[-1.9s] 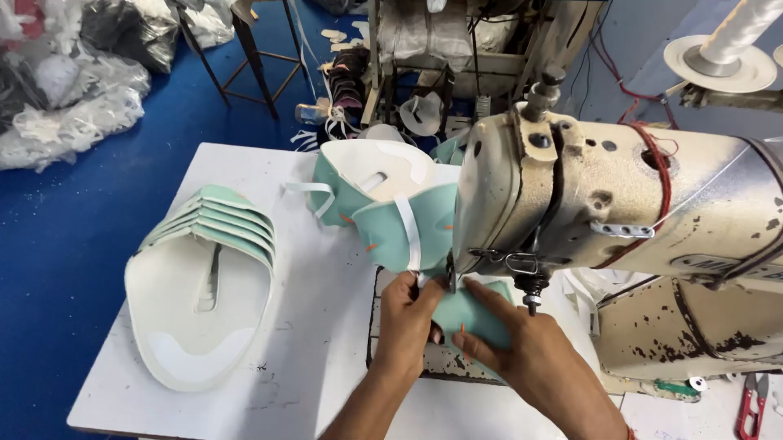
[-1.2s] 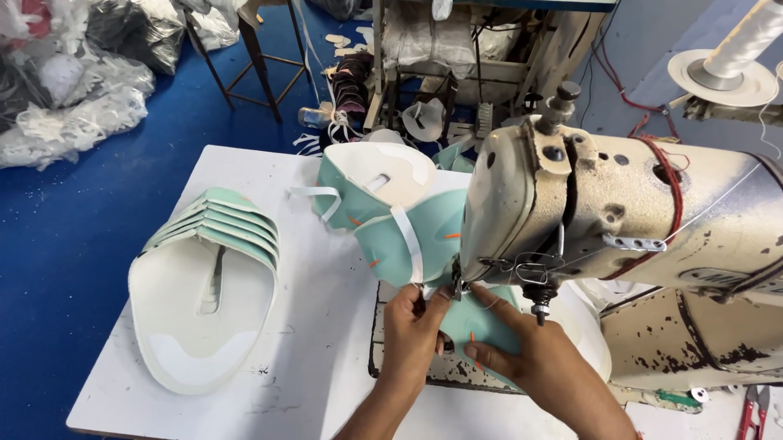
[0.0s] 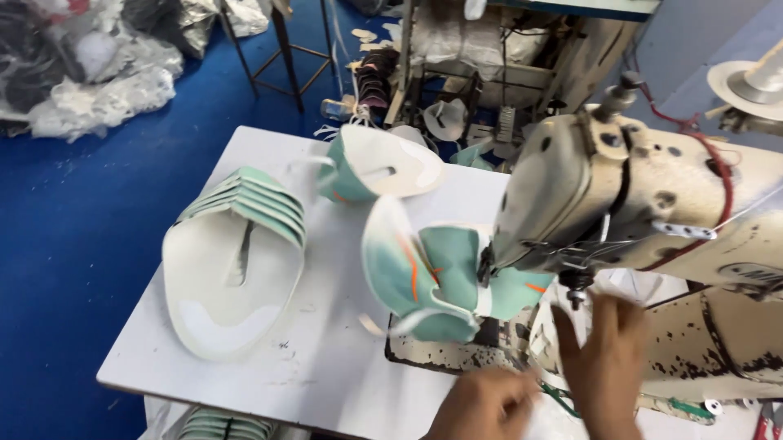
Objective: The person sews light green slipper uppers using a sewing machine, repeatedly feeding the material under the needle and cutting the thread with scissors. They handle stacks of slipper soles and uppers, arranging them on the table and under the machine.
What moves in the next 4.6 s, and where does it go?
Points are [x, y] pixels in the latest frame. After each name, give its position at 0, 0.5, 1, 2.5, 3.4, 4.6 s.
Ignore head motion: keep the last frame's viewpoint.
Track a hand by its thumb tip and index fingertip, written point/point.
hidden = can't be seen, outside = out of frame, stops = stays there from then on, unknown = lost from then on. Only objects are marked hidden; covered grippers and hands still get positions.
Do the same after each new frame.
green thread snips: [558, 395] [557, 378] [491, 361] hidden [543, 367] [543, 367]
light green upper with white strap: [483, 271] [483, 271] [483, 271] [471, 270] [455, 245] [452, 251]
light green upper with strap and yellow trim: [404, 275] [371, 314] [374, 304] [359, 159] stops
left hand: [517, 384]/[521, 350] [461, 335]/[456, 333] [454, 339]/[452, 334] [474, 291]/[478, 314] [459, 264]/[458, 290] [299, 296]/[253, 262]
right hand: [556, 309]/[588, 293] [563, 386]/[571, 367] [476, 335]/[478, 355] [507, 343]/[493, 300] [621, 333]/[634, 338] [463, 418]/[471, 407]

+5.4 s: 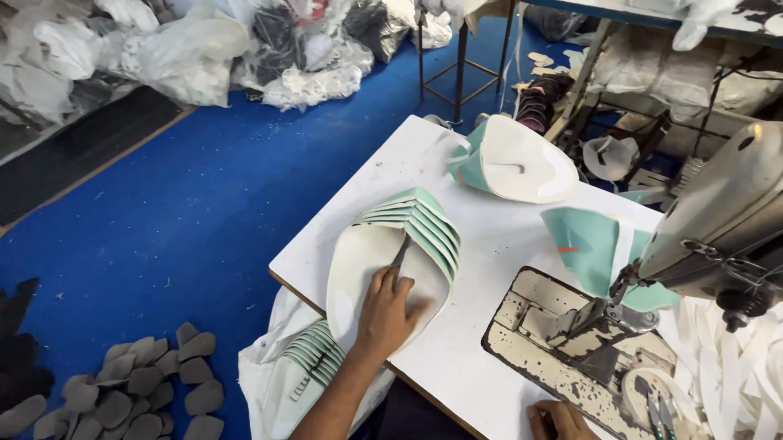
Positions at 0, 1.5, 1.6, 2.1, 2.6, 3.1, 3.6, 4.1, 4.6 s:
stack of light green uppers: [391, 266] [394, 269] [394, 271] [403, 272] [400, 268] [404, 296] [407, 297] [407, 284] [410, 279]
left hand: [429, 302]/[409, 284] [356, 246]/[355, 241] [358, 246]/[354, 239] [373, 252]/[368, 248] [407, 254]/[416, 243] [408, 285]/[418, 272] [450, 370]/[429, 297] [443, 347]/[431, 276] [443, 346]/[445, 272]

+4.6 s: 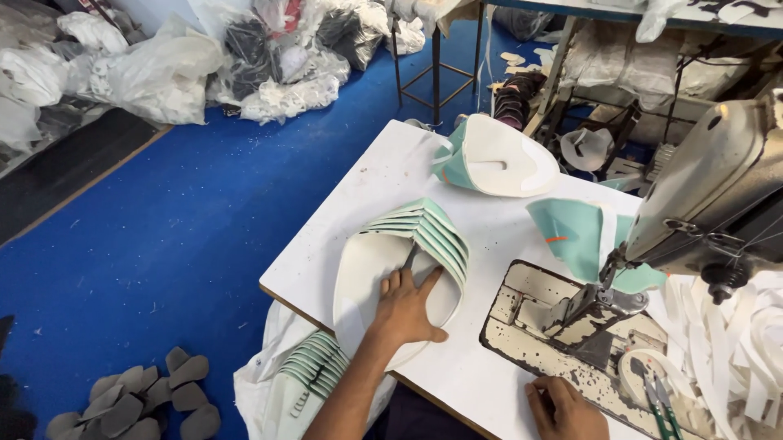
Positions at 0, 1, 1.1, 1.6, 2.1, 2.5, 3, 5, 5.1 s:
stack of light green uppers: [401, 279] [399, 291] [399, 292] [396, 290] [396, 285] [395, 278] [382, 271] [388, 270] [389, 270]
left hand: [440, 342]/[436, 270] [446, 345]/[430, 283] [446, 345]/[430, 283] [445, 344]/[429, 282] [448, 335]/[426, 275] [444, 321]/[423, 267] [474, 263]/[464, 241] [437, 320]/[408, 263] [437, 320]/[411, 263]
right hand: [531, 391]/[540, 390] [538, 381]/[546, 381] [538, 380]/[546, 380] [536, 382]/[544, 379] [533, 395]/[540, 390] [532, 400]/[539, 394] [521, 407]/[528, 404] unknown

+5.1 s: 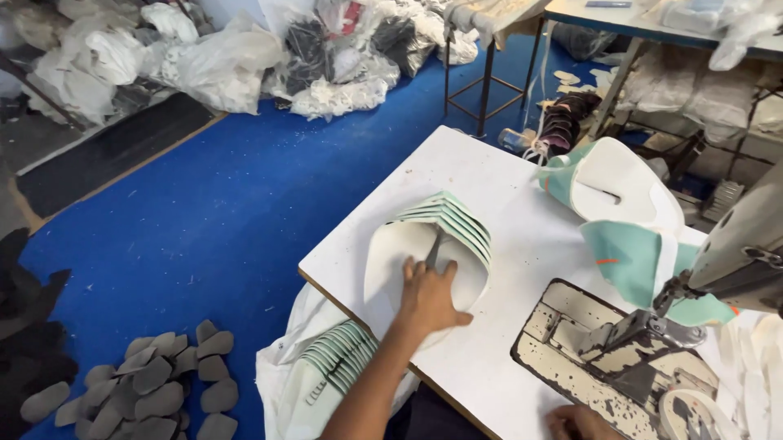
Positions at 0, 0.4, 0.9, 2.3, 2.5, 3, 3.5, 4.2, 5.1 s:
stack of light green uppers: [428, 266] [434, 254] [432, 252] [423, 241] stops
light green upper with orange mark: hidden hidden hidden outside outside outside [599, 430] outside outside
white webbing strip: hidden hidden hidden hidden hidden hidden [698, 389] outside outside
left hand: [469, 322]/[448, 264] [479, 306]/[458, 254] [473, 300]/[455, 248] [599, 430]/[593, 382] outside [563, 413]/[565, 397] [582, 387]/[588, 364] [610, 398]/[613, 384] [631, 413]/[626, 410]
right hand: [555, 419]/[560, 419] [555, 413]/[564, 412] [551, 414]/[558, 413] outside outside [623, 428]/[620, 402] [716, 396]/[718, 375] outside outside

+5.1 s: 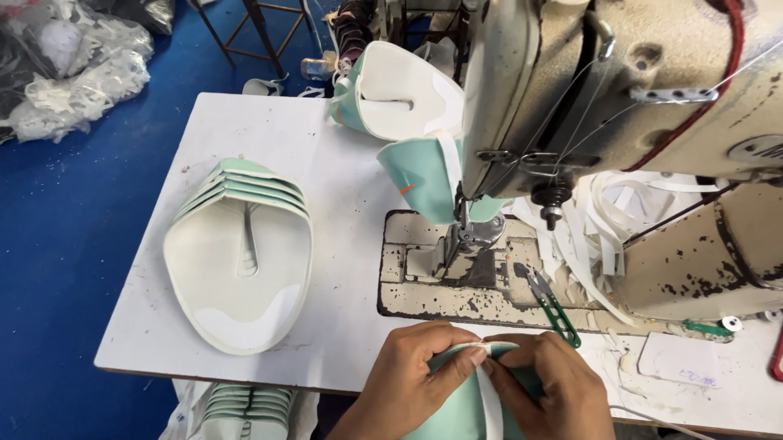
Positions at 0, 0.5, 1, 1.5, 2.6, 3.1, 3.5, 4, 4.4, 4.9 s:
light green upper with orange mark: [477, 397] [485, 402] [490, 404] [472, 340] [460, 287] [471, 286] [474, 294] [500, 291] [498, 307] [497, 298]
white webbing strip: [489, 394] [495, 398] [492, 400] [478, 337] [462, 292] [465, 288] [465, 298] [466, 306] [453, 319] [473, 317]
left hand: [480, 354]/[479, 347] [488, 359]/[483, 350] [490, 362]/[483, 356] [468, 292]/[465, 294] [457, 241]/[448, 233] [459, 239]/[451, 229] [462, 244]/[454, 230] [442, 269]/[466, 237] [443, 273]/[459, 245] [462, 297]/[469, 271]
right hand: [494, 371]/[515, 363] [503, 364]/[511, 347] [507, 369]/[507, 350] [486, 296]/[512, 275] [470, 233]/[484, 237] [575, 272]/[595, 248] unknown

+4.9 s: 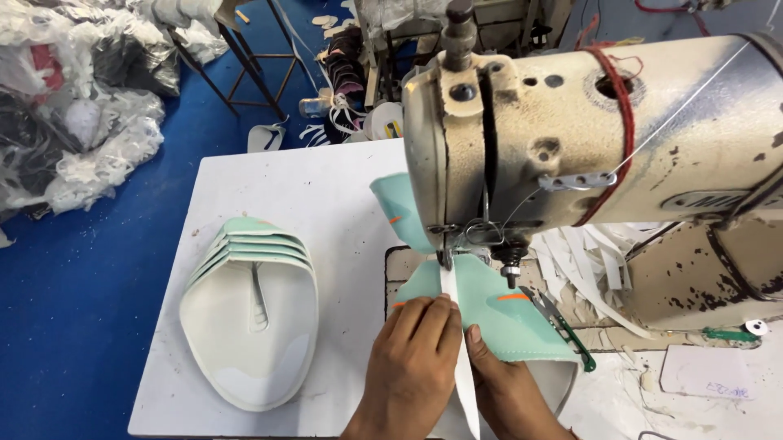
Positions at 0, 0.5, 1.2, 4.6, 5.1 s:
light green upper with orange mark: [489, 328] [503, 320] [507, 313] [498, 327] [489, 323]
white webbing strip: [461, 354] [465, 343] [475, 357] [455, 345] [448, 342]
left hand: [449, 334]/[453, 307] [450, 318]/[455, 298] [458, 323]/[453, 291] [441, 312]/[449, 295] [434, 313]/[443, 287]
right hand: [475, 330]/[464, 307] [476, 306]/[469, 285] [477, 290]/[465, 283] unknown

